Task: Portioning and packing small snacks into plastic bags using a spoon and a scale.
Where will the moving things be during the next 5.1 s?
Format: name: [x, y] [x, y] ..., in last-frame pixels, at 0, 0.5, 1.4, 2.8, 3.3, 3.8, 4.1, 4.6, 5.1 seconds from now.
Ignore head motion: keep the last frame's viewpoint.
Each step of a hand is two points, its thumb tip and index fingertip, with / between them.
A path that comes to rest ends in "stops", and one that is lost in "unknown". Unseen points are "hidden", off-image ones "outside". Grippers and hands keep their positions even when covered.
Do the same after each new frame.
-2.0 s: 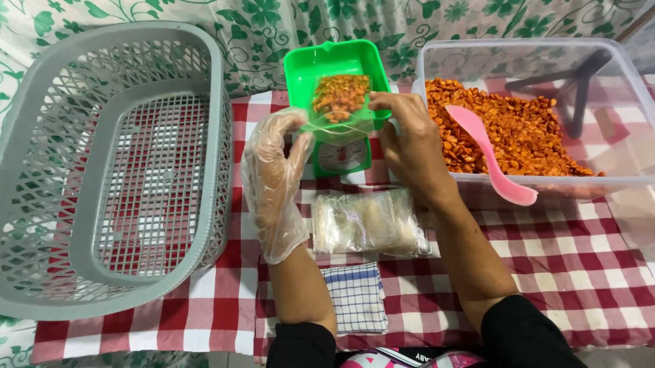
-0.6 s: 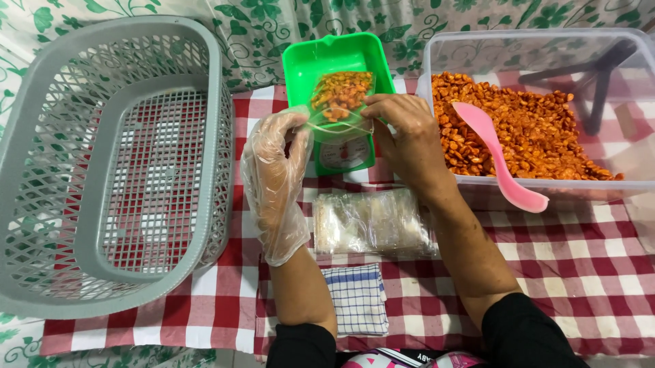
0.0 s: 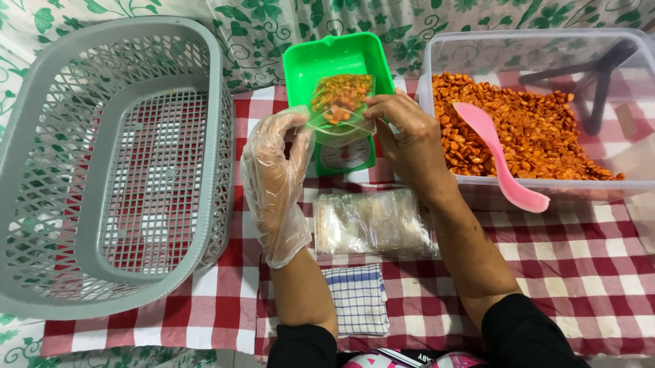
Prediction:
clear plastic bag of orange snacks: [342, 103] [342, 103] [400, 121] [589, 99] [591, 94] [585, 98] [581, 98] [578, 98] [625, 78]
left hand: [309, 126]/[306, 119] [311, 127]/[306, 120] [383, 179]/[340, 106] [421, 193]/[417, 131] [406, 182]/[400, 125] [405, 182]/[400, 127] [404, 184]/[400, 128] [404, 183]/[397, 129] [394, 180]/[386, 124]
right hand: [373, 116]/[366, 117] [374, 119]/[365, 119] [453, 114]/[471, 118] [617, 108]/[619, 96] [597, 108]/[618, 99] [613, 113]/[608, 91] [611, 108]/[621, 88] [617, 111]/[633, 108] [622, 98]/[651, 49]

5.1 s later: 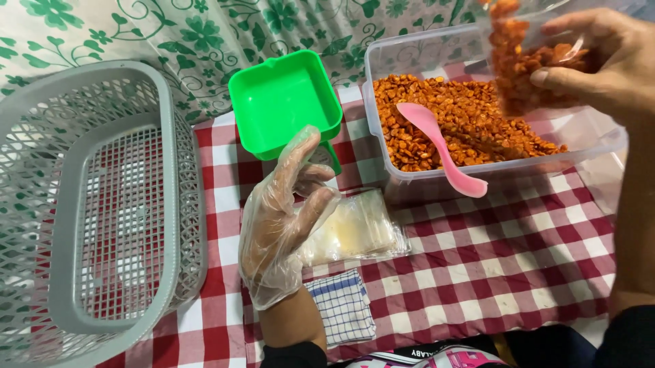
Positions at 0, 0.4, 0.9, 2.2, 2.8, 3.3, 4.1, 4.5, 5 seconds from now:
clear plastic bag of orange snacks: [534, 59] [492, 78] [333, 121] [284, 128] [284, 128] [283, 127] [319, 211] [333, 198] [338, 200]
left hand: [330, 187]/[314, 137] [339, 186]/[316, 130] [317, 170]/[276, 121] [251, 156]/[223, 127] [258, 154]/[230, 126] [268, 149]/[251, 131] [310, 222]/[300, 204] [315, 197]/[315, 182] [334, 194]/[318, 198]
right hand: [535, 77]/[549, 30] [495, 104]/[495, 44] [333, 150]/[329, 110] [333, 152]/[318, 115] [339, 156]/[327, 123] [313, 145]/[294, 120] [342, 196]/[332, 191] [345, 192]/[339, 183] [357, 185]/[351, 180]

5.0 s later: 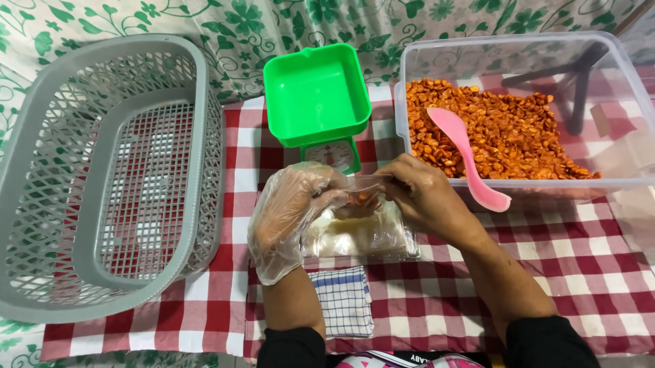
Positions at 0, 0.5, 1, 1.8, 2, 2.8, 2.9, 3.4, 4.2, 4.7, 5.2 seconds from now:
clear plastic bag of orange snacks: [358, 197] [357, 201] [358, 199] [359, 197] [362, 204] [368, 204] [369, 204] [366, 198] [362, 185] [349, 183] [335, 157]
left hand: [356, 190]/[339, 192] [346, 193]/[332, 196] [350, 183]/[334, 190] [352, 175]/[344, 185] [358, 177]/[349, 187] [364, 178]/[352, 189] [366, 177]/[364, 182] [353, 177]/[348, 181] [368, 211]/[365, 159] [316, 202]/[292, 127] [312, 152]/[273, 95]
right hand: [379, 185]/[374, 179] [384, 188]/[382, 183] [386, 186]/[384, 181] [382, 186]/[378, 182] [380, 191]/[377, 188] [383, 194]/[378, 191] [386, 192]/[381, 190] [380, 191]/[379, 190] [397, 182]/[399, 173] [403, 167]/[399, 151] [371, 181]/[361, 166]

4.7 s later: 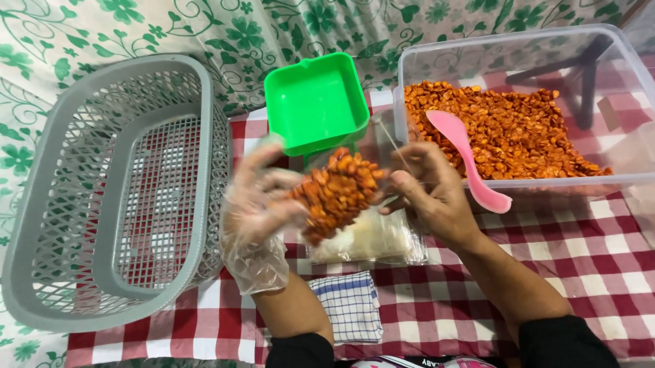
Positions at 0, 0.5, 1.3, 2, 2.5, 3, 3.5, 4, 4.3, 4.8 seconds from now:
clear plastic bag of orange snacks: [343, 189] [330, 163] [313, 159] [325, 177] [338, 190] [340, 190] [339, 186] [333, 179] [335, 169] [332, 144]
left hand: [310, 209]/[284, 137] [304, 160]/[265, 108] [302, 170]/[260, 104] [349, 157]/[341, 141] [349, 164]/[348, 156] [343, 161]/[331, 138] [332, 155]/[324, 141] [336, 162]/[296, 121] [303, 152]/[279, 116] [374, 200]/[324, 122]
right hand: [396, 170]/[392, 155] [368, 186]/[359, 171] [356, 199]/[360, 174] [346, 207]/[344, 185] [350, 198]/[352, 196] [350, 187]/[348, 183] [349, 209]/[354, 187] [343, 214]/[343, 173] [354, 204]/[350, 172] [365, 192]/[359, 163]

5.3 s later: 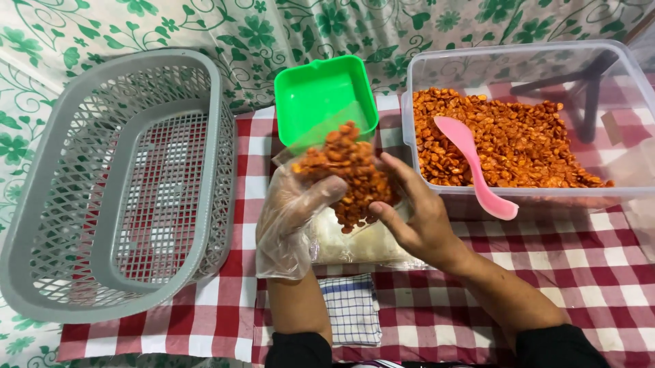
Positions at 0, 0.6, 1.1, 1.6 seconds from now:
clear plastic bag of orange snacks: [343, 174] [354, 167] [366, 164] [364, 160]
left hand: [358, 183]/[350, 140] [377, 193]/[360, 143] [389, 192]/[366, 136] [372, 189]/[363, 140]
right hand: [371, 207]/[382, 159] [379, 195]/[388, 175] [390, 189]/[406, 169] [394, 187]/[393, 163]

